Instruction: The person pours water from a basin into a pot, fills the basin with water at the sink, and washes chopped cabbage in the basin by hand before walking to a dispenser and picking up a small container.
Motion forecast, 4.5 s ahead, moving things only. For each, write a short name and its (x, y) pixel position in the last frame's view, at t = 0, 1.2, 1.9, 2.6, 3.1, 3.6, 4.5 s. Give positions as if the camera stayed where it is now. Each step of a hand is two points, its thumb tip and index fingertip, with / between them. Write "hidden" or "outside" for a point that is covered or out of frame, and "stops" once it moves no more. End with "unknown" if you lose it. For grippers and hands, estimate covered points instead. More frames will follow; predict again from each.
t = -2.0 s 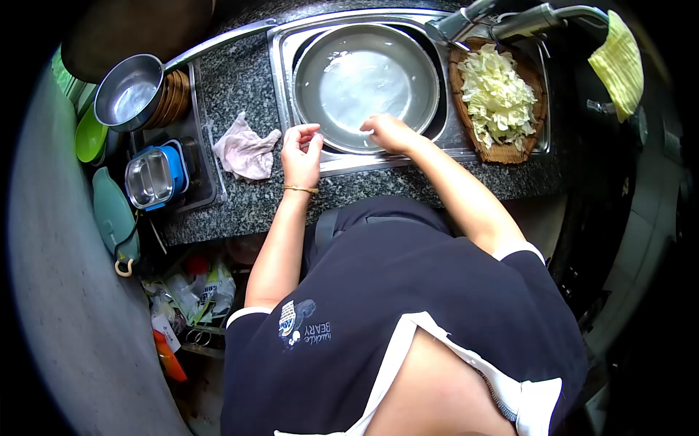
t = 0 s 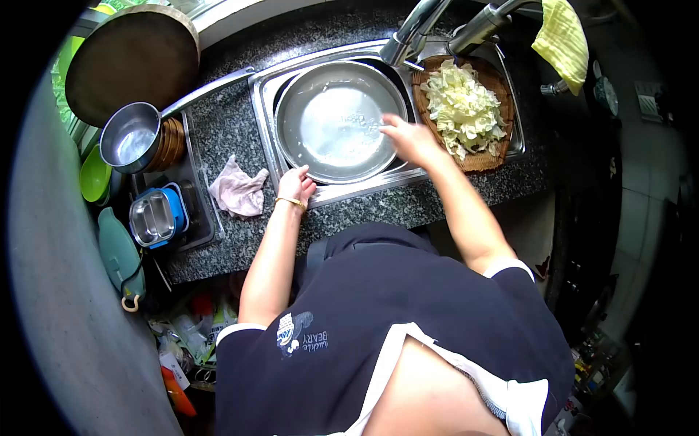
large steel basin: (341, 121) (332, 155) (361, 405) outside outside outside outside
left hand: (307, 164)/(303, 166) (314, 222)/(317, 217) (405, 402)/(396, 401) outside outside outside outside
right hand: (386, 141)/(385, 118) (408, 170)/(404, 168) (368, 355)/(364, 349) outside outside outside outside

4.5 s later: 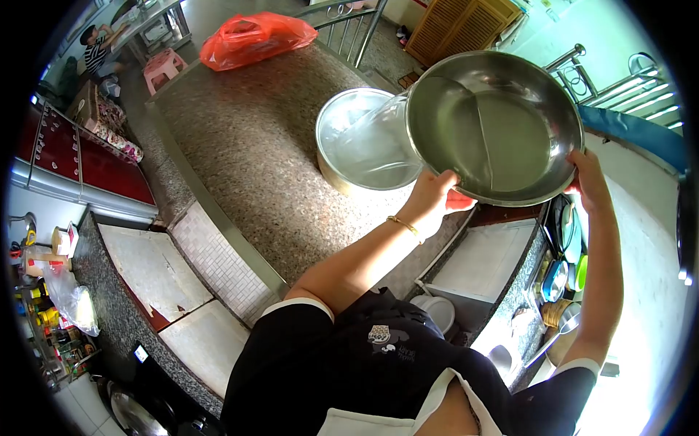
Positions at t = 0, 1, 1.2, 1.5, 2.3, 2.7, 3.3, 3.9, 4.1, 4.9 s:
large steel basin: (495, 129) (442, 86) (444, 94) (503, 141) (499, 374) (497, 384) (485, 379) stops
chopped cabbage: (439, 431) (439, 431) (439, 431) (439, 431) (439, 431) (439, 431) (439, 431) (445, 427) (443, 426) (491, 381)
left hand: (458, 174)/(467, 180) (455, 158)/(468, 149) (453, 163)/(465, 150) (457, 179)/(464, 185) (510, 357)/(500, 358) (507, 363)/(508, 359) (495, 355)/(493, 353) (496, 359)/(507, 356) stops
right hand: (569, 151)/(563, 155) (497, 56)/(508, 47) (507, 70)/(515, 60) (573, 156)/(558, 149) (472, 400)/(467, 406) (483, 420)/(479, 423) (486, 419)/(482, 419) (440, 425)/outside (433, 434)/outside (483, 389)/(486, 393)

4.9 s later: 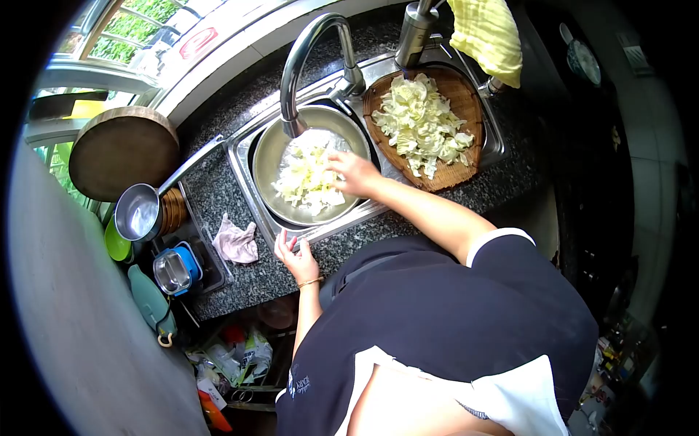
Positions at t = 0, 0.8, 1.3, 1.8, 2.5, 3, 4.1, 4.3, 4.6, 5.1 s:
chopped cabbage: (310, 178) (310, 175) (322, 165) (316, 170) stops
curved chrome faucet spout: (306, 38) (306, 38) (306, 38) (306, 38) (306, 38) (306, 38) (306, 38) (306, 38) (298, 47) (282, 42)
left hand: (303, 239)/(283, 228) (308, 233)/(289, 223) (307, 234)/(289, 224) (308, 240)/(292, 232) (307, 233)/(294, 226) (309, 235)/(299, 227) (320, 233)/(305, 219) (331, 200)/(303, 179) (306, 130)/(281, 116) (356, 165)/(359, 158)
right hand: (334, 185)/(327, 165) (417, 128)/(418, 107) (355, 160)/(349, 142) (372, 134)/(373, 132) (417, 121)/(418, 112) (417, 162)/(410, 137) (399, 83)/(421, 70) (391, 96)/(406, 81) (379, 119)/(382, 107) (404, 146)/(399, 131)

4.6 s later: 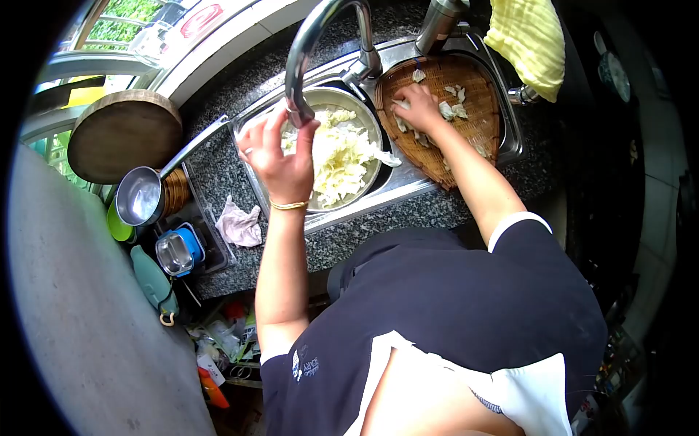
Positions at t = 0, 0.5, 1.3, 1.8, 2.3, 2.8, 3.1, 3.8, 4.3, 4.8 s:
curved chrome faucet spout: (309, 31) (292, 22) stops
pale pink cloth: (238, 225) (238, 225) (231, 212) (217, 113) (246, 179) (282, 230) (235, 206) stops
left hand: (316, 124)/(287, 108) (368, 158)/(372, 151) (230, 209)/(217, 227) (219, 120)/(210, 116) (264, 188)/(258, 174) (278, 245)/(279, 235) (257, 230)/(237, 219) (280, 226)/(262, 216) (284, 223)/(271, 213) (286, 220)/(274, 210)
right hand: (395, 107)/(398, 94) (419, 136)/(415, 121) (353, 155)/(344, 134) (358, 160)/(354, 148) (363, 163)/(361, 153) (436, 97)/(440, 86) (410, 80)/(417, 71) (433, 132)/(429, 125) (448, 168)/(444, 162) (465, 130)/(460, 122)

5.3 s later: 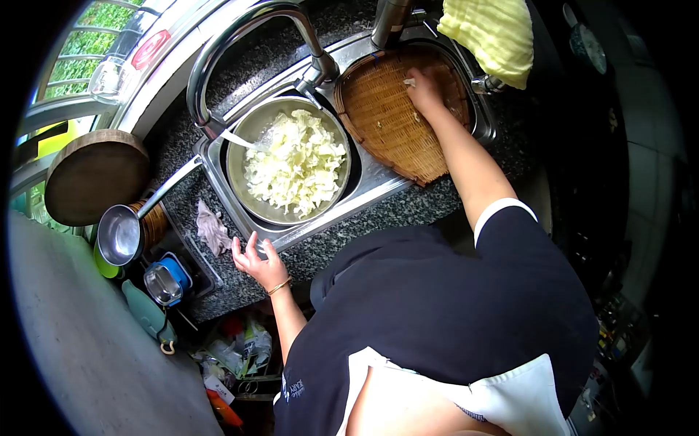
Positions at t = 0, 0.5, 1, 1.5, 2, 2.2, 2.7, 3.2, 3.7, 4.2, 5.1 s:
chopped cabbage: (295, 161) (295, 161) (288, 161) (285, 166) (292, 163) (291, 165) (285, 164) (288, 164) (280, 163) (285, 167) (275, 162)
left hand: (265, 241)/(254, 234) (271, 233)/(262, 225) (274, 240)/(266, 233) (291, 190)/(283, 177) (282, 189)/(276, 184) (265, 179)/(247, 169) (244, 161)/(234, 156) (274, 177)/(260, 162) (306, 197)/(294, 179) (268, 177)/(259, 175) (267, 174)/(248, 174)
right hand: (410, 88)/(408, 75) (314, 174)/(298, 160) (297, 190)/(282, 186) (300, 149)/(294, 142) (294, 175)/(270, 161) (292, 167)/(282, 146) (279, 145)/(283, 123) (298, 152)/(281, 135) (294, 167)/(283, 155) (292, 162)/(280, 144) (280, 183)/(284, 184)

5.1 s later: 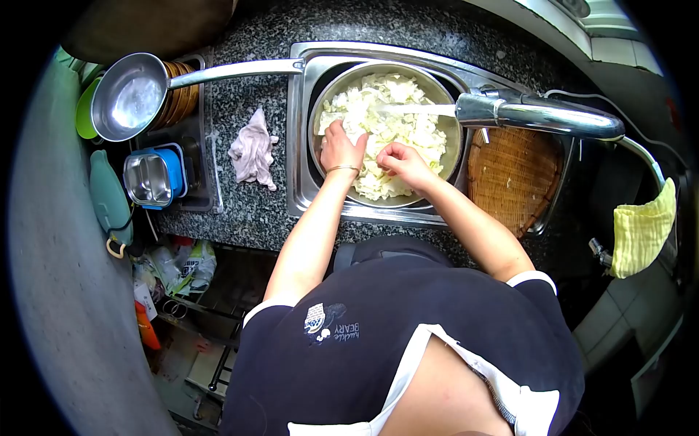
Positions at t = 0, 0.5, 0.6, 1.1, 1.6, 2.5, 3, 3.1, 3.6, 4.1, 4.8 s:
small cabbage scrap: hidden hidden hidden hidden hidden (375, 138) (373, 141) (374, 143) (381, 165) (212, 275) hidden
left hand: (361, 135)/(340, 120) (365, 161)/(371, 154) (372, 161)/(378, 149) (357, 142)/(352, 140) (357, 137)/(352, 130) (368, 140)/(372, 134) (368, 145)/(371, 138) (369, 145)/(371, 139) (377, 170)/(383, 157) (218, 276)/(206, 279) (270, 198)/(264, 190)
right hand: (377, 160)/(378, 161) (380, 165)/(375, 128) (374, 172)/(366, 146) (408, 137)/(405, 122) (388, 158)/(389, 147) (378, 140)/(375, 139) (376, 142)/(376, 143) (376, 142)/(376, 142) (391, 168)/(386, 165) (398, 171)/(397, 181) (416, 145)/(422, 140)

